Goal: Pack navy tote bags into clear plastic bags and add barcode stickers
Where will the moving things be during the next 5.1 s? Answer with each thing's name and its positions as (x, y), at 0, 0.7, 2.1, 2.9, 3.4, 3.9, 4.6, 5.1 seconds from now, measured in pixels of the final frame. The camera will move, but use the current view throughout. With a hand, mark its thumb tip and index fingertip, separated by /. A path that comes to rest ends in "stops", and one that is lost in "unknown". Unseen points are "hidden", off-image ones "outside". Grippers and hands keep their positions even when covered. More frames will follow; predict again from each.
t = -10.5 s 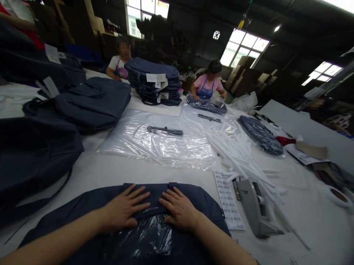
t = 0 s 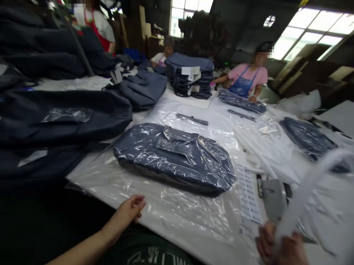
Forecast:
navy tote bag: (174, 158) (174, 158) (174, 158) hidden hidden (167, 150) (169, 153) (172, 156)
clear plastic bag: (169, 177) (163, 177) (171, 177) hidden hidden (161, 168) (164, 169) (166, 176)
white foam strip: hidden (100, 187) (163, 186) hidden hidden hidden hidden hidden
left hand: (147, 200)/(147, 200) (122, 153)/(125, 152) (143, 183)/(150, 177) unknown

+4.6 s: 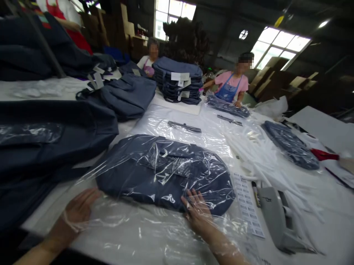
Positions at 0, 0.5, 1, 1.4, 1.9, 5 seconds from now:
navy tote bag: (166, 174) (169, 178) (174, 181) (171, 179) (169, 170) (163, 206)
clear plastic bag: (160, 193) (163, 201) (167, 196) (166, 196) (161, 188) (166, 207)
left hand: (90, 211)/(102, 199) (149, 202)/(147, 205) (156, 207)/(162, 205) (170, 237)/(181, 228) (172, 217)/(183, 201) (64, 194)/(62, 198)
right hand: (189, 210)/(182, 197) (188, 209)/(181, 197) (189, 207)/(181, 198) (188, 210)/(181, 199) outside/(245, 253) (247, 236)/(246, 240)

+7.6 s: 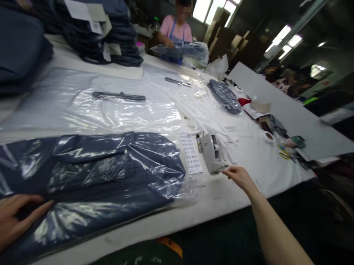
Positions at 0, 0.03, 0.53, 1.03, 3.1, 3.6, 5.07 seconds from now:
navy tote bag: hidden hidden hidden (98, 188) (97, 187) (83, 189) hidden
clear plastic bag: hidden hidden hidden (95, 190) (96, 191) (82, 191) hidden
right hand: (219, 170)/(224, 175) (215, 167)/(219, 172) (170, 166)/(175, 157) (122, 223)/(110, 201) (170, 157)/(178, 163) outside unknown

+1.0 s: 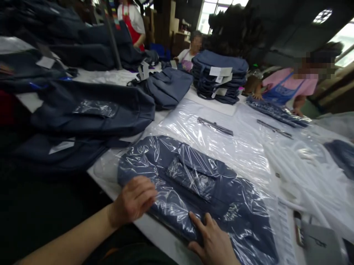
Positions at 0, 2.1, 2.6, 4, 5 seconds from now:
navy tote bag: (191, 195) (189, 193) (193, 192) hidden (173, 193)
clear plastic bag: (189, 195) (186, 194) (191, 193) hidden (173, 193)
left hand: (154, 196)/(160, 189) (135, 198)/(144, 179) (135, 208)/(148, 178) unknown
right hand: (192, 244)/(189, 211) (286, 232)/(292, 247) (138, 176)/(146, 169) unknown

